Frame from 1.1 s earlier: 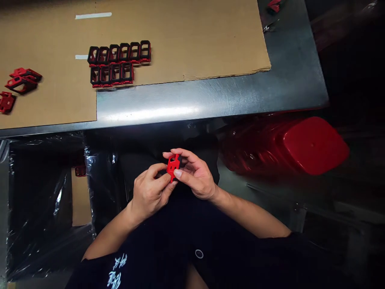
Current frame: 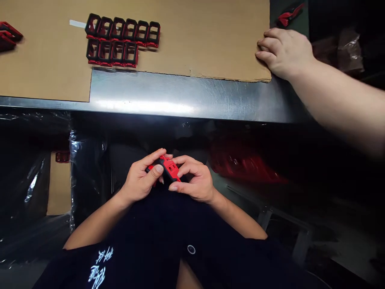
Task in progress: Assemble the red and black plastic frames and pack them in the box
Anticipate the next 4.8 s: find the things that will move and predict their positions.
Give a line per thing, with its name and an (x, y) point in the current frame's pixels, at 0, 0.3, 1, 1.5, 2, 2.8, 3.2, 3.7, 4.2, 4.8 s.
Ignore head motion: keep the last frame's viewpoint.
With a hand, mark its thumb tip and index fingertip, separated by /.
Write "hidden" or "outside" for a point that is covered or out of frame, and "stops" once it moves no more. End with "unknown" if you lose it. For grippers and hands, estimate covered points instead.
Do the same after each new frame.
red and black plastic frame: (170, 169) (166, 172) (166, 175) (167, 176) (166, 177) (167, 170) (166, 173) (168, 165) stops
red and black plastic frame: (152, 168) (153, 182) (150, 172) (153, 173) (152, 170) (154, 173) (153, 173) stops
left hand: (163, 166)/(167, 150) (164, 165)/(169, 152) (161, 173)/(168, 157) (163, 180)/(169, 157) (165, 176)/(170, 161) (167, 182)/(167, 151) (166, 161)/(168, 158) (166, 181)/(165, 150) (165, 180)/(162, 148) (165, 178)/(162, 147)
right hand: (167, 189)/(175, 181) (160, 193)/(163, 186) (162, 189)/(166, 190) (161, 188)/(167, 189) (161, 188)/(168, 191) (162, 182)/(168, 186) (159, 186)/(166, 188) (163, 178)/(167, 180) stops

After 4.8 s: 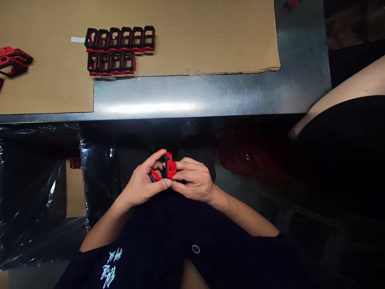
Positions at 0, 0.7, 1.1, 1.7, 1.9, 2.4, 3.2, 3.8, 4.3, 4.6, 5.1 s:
red and black plastic frame: (170, 166) (142, 153) hidden hidden hidden hidden hidden hidden hidden hidden hidden
red and black plastic frame: (155, 176) hidden hidden (86, 168) (118, 205) (103, 203) (122, 196) (159, 169) (158, 167) (157, 166) (167, 168)
bunch of red and black plastic frames: (12, 64) (12, 64) (12, 64) (12, 64) (12, 64) (10, 95) hidden hidden hidden hidden hidden
left hand: (170, 181)/(166, 150) (146, 137)/(148, 140) unknown
right hand: (169, 178)/(170, 182) (171, 171)/(169, 166) (172, 169)/(170, 167) (79, 138)/(63, 124) (1, 110)/outside outside (105, 142)/(106, 136) (152, 187)/(152, 151) (154, 180)/(148, 152) (165, 177)/(163, 157) (181, 151)/(169, 171)

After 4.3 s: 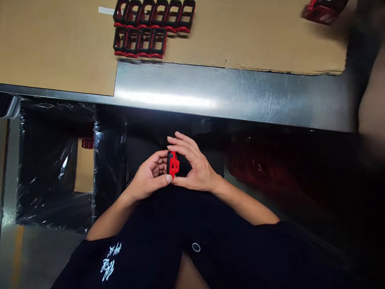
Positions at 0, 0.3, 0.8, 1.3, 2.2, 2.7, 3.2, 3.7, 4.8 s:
red and black plastic frame: (173, 165) (171, 163) (183, 168) (179, 164) (176, 170) (178, 168) (178, 169) (176, 164) (167, 168)
left hand: (173, 176)/(172, 156) (174, 175)/(171, 153) (178, 177)/(180, 160) (170, 175)/(175, 148) (178, 181)/(177, 152) (174, 173)/(157, 176) (183, 178)/(166, 148) (180, 177)/(169, 143) (177, 185)/(161, 166)
right hand: (166, 177)/(165, 148) (179, 178)/(179, 156) (203, 154)/(184, 171) (180, 181)/(180, 179) (183, 180)/(178, 173) (177, 175)/(176, 167) (183, 162)/(175, 161) (177, 161)/(174, 158) (175, 169)/(172, 166)

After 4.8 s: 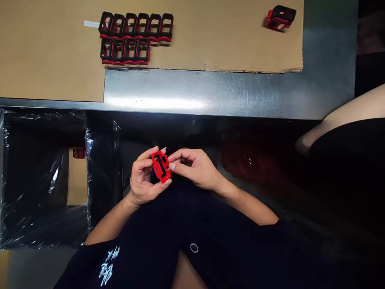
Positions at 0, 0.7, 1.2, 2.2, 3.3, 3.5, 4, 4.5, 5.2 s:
red and black plastic frame: (161, 166) (58, 156) hidden hidden hidden hidden hidden hidden hidden
red and black plastic frame: (143, 51) (143, 51) (143, 51) (139, 52) (174, 160) (175, 160) (177, 161) (174, 161) (169, 162)
red and black plastic frame: (131, 51) (131, 51) (131, 51) (128, 53) (162, 166) (160, 177) (162, 168) (156, 166) (157, 171)
left hand: (172, 182)/(155, 163) (55, 149)/(54, 152) unknown
right hand: (168, 166)/(166, 164) (157, 157)/(161, 155) (158, 159)/(164, 160) (126, 67)/(128, 58) (170, 175)/(167, 140) (171, 173)/(168, 141) (178, 169)/(180, 151) (179, 175)/(177, 170) (172, 175)/(169, 176)

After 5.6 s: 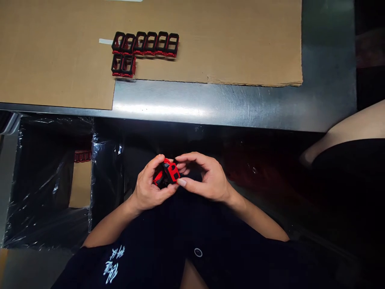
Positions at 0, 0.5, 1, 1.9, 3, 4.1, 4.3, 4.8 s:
red and black plastic frame: (171, 171) (176, 172) (176, 172) (168, 177) (57, 156) (85, 169) (78, 160) hidden
red and black plastic frame: (159, 177) (160, 180) (161, 179) (155, 182) (70, 167) hidden hidden (67, 167)
left hand: (176, 183)/(164, 155) (176, 183)/(161, 163) (181, 188)/(166, 152) (173, 195)/(161, 163) (62, 153)/(60, 152) (89, 164)/(90, 166) (78, 159)/(80, 161) (58, 158)/(61, 157)
right hand: (177, 179)/(175, 161) (178, 179)/(174, 162) (179, 167)/(174, 166) (175, 178)/(169, 170) (161, 169)/(163, 164) (147, 161)/(154, 156) (145, 162)/(152, 156) (136, 172)/(136, 157)

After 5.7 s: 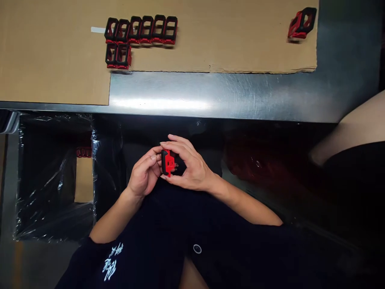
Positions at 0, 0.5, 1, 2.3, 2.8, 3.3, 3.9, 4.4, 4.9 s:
red and black plastic frame: (168, 162) (168, 164) (173, 170) (166, 168) (167, 167) (169, 170) (158, 170) (138, 169) (150, 173)
left hand: (158, 155)/(167, 149) (171, 176)/(169, 154) (170, 179)/(168, 151) (173, 181)/(161, 150) (174, 176)/(150, 162) (181, 189)/(151, 156) (168, 182)/(152, 147) (145, 187)/(136, 154) (145, 188)/(151, 156)
right hand: (164, 174)/(161, 146) (166, 179)/(164, 149) (185, 174)/(177, 174) (178, 174)/(171, 170) (166, 175)/(170, 164) (171, 166)/(168, 162) (157, 160)/(163, 164) (149, 163)/(152, 163) (156, 166)/(150, 166)

